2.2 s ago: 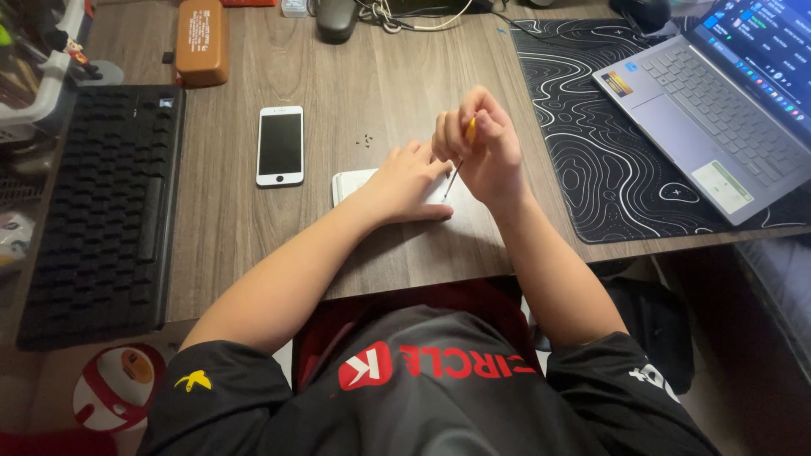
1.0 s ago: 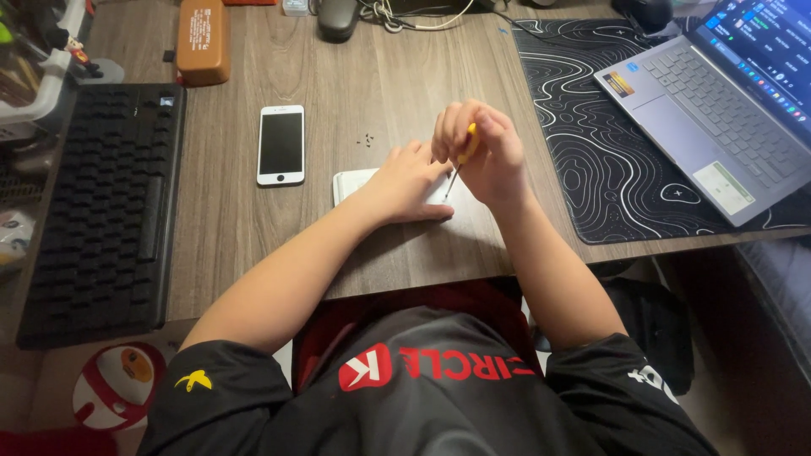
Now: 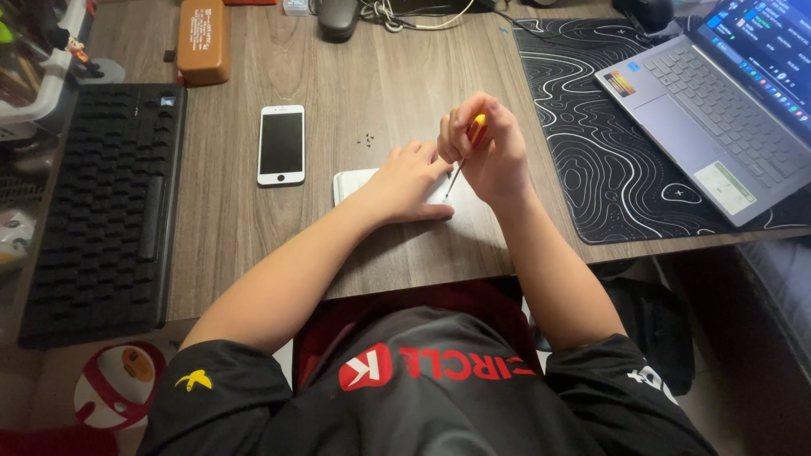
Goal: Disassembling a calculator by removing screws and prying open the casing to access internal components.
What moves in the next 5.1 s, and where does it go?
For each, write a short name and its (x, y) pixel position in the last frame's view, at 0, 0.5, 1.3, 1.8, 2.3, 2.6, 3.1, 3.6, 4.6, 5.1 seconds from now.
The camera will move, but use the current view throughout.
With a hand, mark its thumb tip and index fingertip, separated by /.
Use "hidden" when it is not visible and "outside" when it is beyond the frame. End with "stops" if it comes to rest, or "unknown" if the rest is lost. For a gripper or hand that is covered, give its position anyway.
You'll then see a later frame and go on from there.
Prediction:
yellow and red screwdriver: (471, 141) (472, 140) (466, 143) (468, 144) (470, 146) (472, 142) (477, 144) (501, 134) (517, 128) (525, 125)
left hand: (449, 214)/(451, 166) (450, 213)/(452, 166) (451, 213)/(452, 164) (451, 214)/(451, 164) (451, 214)/(451, 164) (451, 213)/(451, 166) (446, 204)/(441, 195) (441, 195)/(441, 195) (445, 192)/(437, 191) (444, 195)/(434, 188)
right hand: (496, 103)/(459, 127) (495, 103)/(458, 126) (484, 111)/(452, 131) (490, 105)/(462, 142) (488, 111)/(463, 140) (505, 102)/(463, 130) (495, 110)/(474, 147) (530, 91)/(503, 129) (557, 80)/(524, 114) (566, 79)/(534, 111)

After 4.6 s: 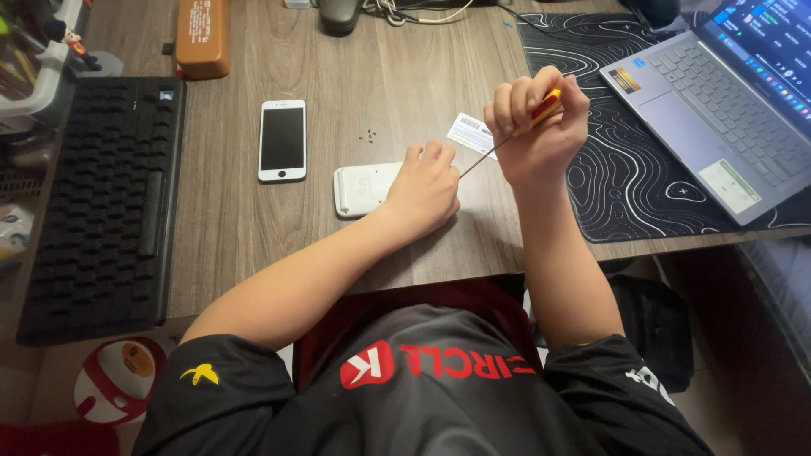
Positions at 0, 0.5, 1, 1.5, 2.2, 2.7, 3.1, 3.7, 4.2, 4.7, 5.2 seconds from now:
yellow and red screwdriver: (525, 124) (533, 122) (531, 120) (508, 120) (414, 182) (425, 170) (452, 136) (475, 115) (474, 121) (472, 118) (480, 120)
calculator body with green circuit board: (387, 190) (387, 190) (387, 190) (387, 190) (387, 190) (387, 190) (387, 190) (404, 188) (404, 194) (405, 204) (411, 214)
white calculator back cover: (381, 187) (381, 187) (381, 187) (381, 187) (388, 189) (397, 166) (424, 128) (470, 108) (464, 108) (457, 115) (464, 112)
left hand: (448, 189)/(441, 188) (448, 192)/(438, 185) (353, 112)/(349, 124) (338, 108)/(336, 119) (354, 108)/(355, 111) (328, 154)/(325, 146) (356, 188)/(345, 165) (425, 233)/(437, 171) (412, 206)/(410, 169) (387, 172)/(381, 161) (397, 182)/(393, 166)
right hand: (567, 76)/(532, 110) (575, 74)/(542, 107) (573, 73)/(539, 105) (490, 111)/(487, 125) (402, 218)/(384, 166) (407, 206)/(400, 153) (426, 161)/(433, 124) (452, 124)/(480, 105) (449, 128)/(482, 106) (453, 119)/(474, 103) (460, 131)/(490, 107)

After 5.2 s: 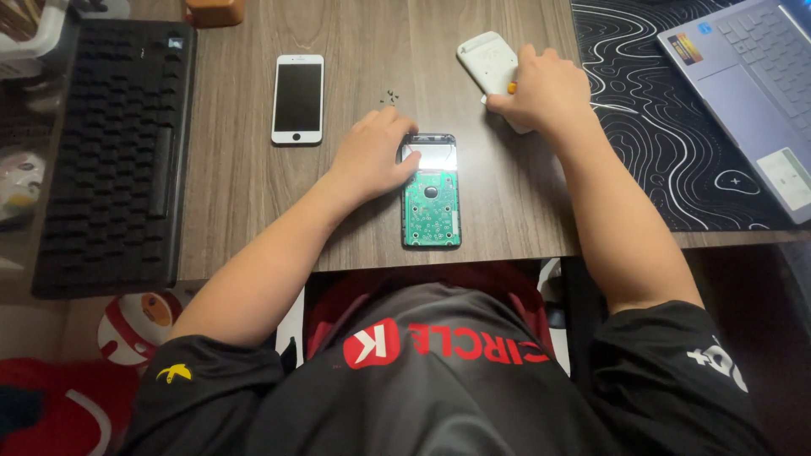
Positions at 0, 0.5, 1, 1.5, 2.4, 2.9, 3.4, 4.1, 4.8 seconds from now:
yellow and red screwdriver: (513, 89) (544, 63) (517, 86) (507, 98) (510, 112) (513, 99) (516, 97) (502, 138) (498, 129)
calculator body with green circuit board: (431, 190) (431, 190) (431, 191) (439, 196) (436, 192) (436, 192) (424, 180) (413, 173) (413, 173)
white calculator back cover: (499, 79) (528, 54) (542, 64) stops
white plastic barcode card: (514, 104) (514, 104) (511, 102) (518, 124) (518, 137) (519, 129) (518, 127) (516, 153) (509, 151)
left hand: (417, 154)/(414, 135) (416, 155)/(413, 135) (418, 154)/(415, 133) (451, 217)/(458, 155) (419, 218)/(443, 166) (420, 215)/(447, 169) (404, 204)/(433, 159) (465, 198)/(461, 152) (472, 210)/(459, 163)
right hand: (491, 100)/(527, 73) (517, 80)/(554, 50) (486, 111)/(525, 92) (477, 137)/(513, 113) (492, 153)/(511, 120) (499, 137)/(524, 120) (510, 118)/(525, 116) (497, 149)/(490, 148) (496, 144)/(489, 137)

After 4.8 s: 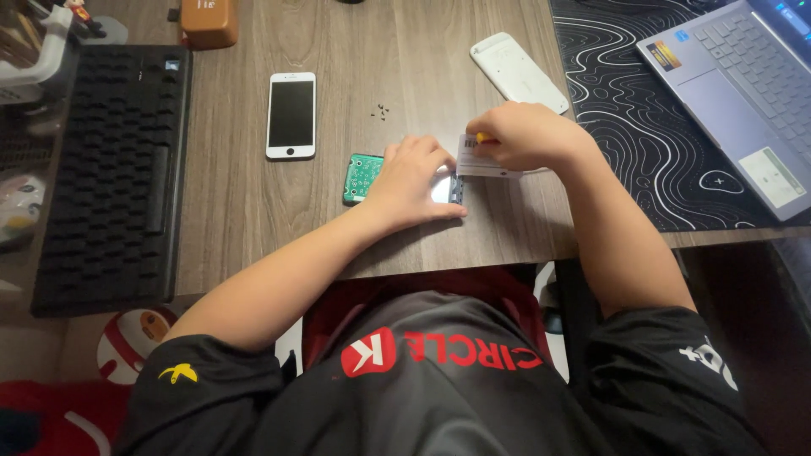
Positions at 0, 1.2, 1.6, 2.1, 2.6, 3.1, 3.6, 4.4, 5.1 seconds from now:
yellow and red screwdriver: (485, 138) (477, 153) (484, 135) (485, 131) (480, 147) (478, 148) (486, 128) (473, 136) (471, 136)
white plastic barcode card: (488, 158) (470, 164) (487, 158) (487, 154) (474, 160) (471, 161) (483, 153) (474, 154) (471, 158)
right hand: (484, 152)/(477, 146) (472, 166)/(461, 158) (480, 153)/(473, 149) (477, 148)/(464, 140) (475, 160)/(469, 155) (477, 158)/(465, 152) (477, 147)/(463, 142) (459, 151)/(444, 137) (453, 151)/(450, 143)

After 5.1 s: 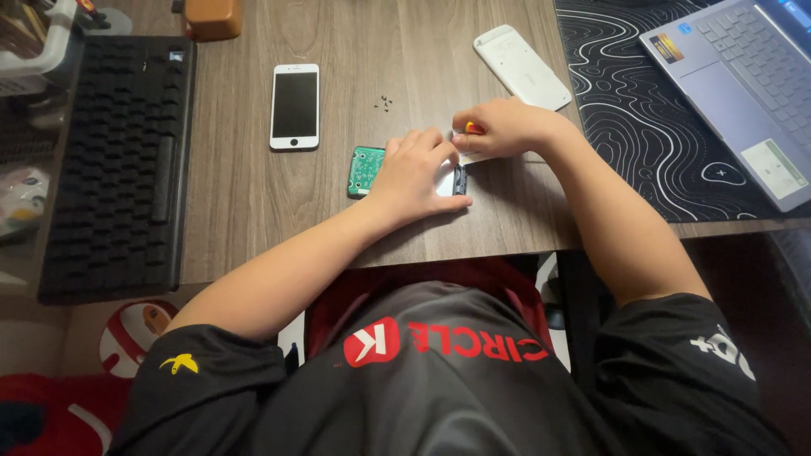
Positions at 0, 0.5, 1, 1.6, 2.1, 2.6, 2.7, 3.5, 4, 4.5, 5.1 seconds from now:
yellow and red screwdriver: (473, 128) (472, 125) (472, 134) (458, 147) (487, 118) (482, 137) (482, 138) (477, 142) (477, 124) (487, 111) hidden
white plastic barcode card: (473, 149) (478, 148) (473, 155) (476, 147) (479, 140) (468, 141) (468, 141) (467, 146) (478, 145) (477, 134) (494, 125)
left hand: (467, 206)/(451, 168) (470, 202)/(449, 168) (468, 204)/(449, 167) (463, 194)/(447, 160) (467, 197)/(450, 158) (466, 200)/(447, 161) (466, 202)/(449, 159) (466, 200)/(449, 161) (470, 199)/(447, 163) (468, 199)/(449, 161) (455, 201)/(441, 141)
right hand: (455, 143)/(452, 135) (455, 141)/(451, 132) (455, 149)/(458, 130) (445, 159)/(454, 150) (473, 126)/(479, 116) (483, 143)/(471, 129) (484, 144)/(472, 132) (476, 147)/(474, 139) (465, 133)/(465, 131) (469, 119)/(469, 115) (455, 139)/(451, 127)

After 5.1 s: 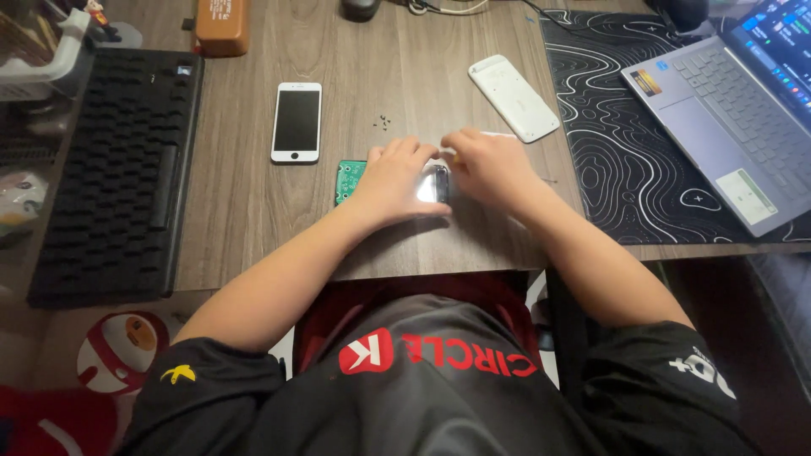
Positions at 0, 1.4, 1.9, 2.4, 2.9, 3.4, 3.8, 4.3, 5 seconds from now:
yellow and red screwdriver: hidden (445, 173) (444, 167) (485, 127) (487, 129) (487, 129) (456, 170) (453, 168) (474, 148)
calculator body with green circuit board: (393, 185) (392, 187) (392, 189) (396, 189) (405, 189) (399, 195) (400, 195) (398, 186) (404, 171)
left hand: (448, 216)/(435, 159) (434, 218)/(421, 165) (434, 220)/(422, 171) (437, 221)/(421, 169) (413, 221)/(415, 160) (407, 169)/(386, 141) (393, 160)/(381, 163) (402, 154)/(400, 145) (405, 131)/(427, 152)
right hand: (448, 158)/(445, 146) (440, 181)/(442, 170) (443, 176)/(444, 169) (477, 136)/(479, 130) (479, 138)/(484, 131) (477, 138)/(485, 130) (438, 189)/(441, 156) (434, 192)/(442, 151) (444, 168)/(446, 118)

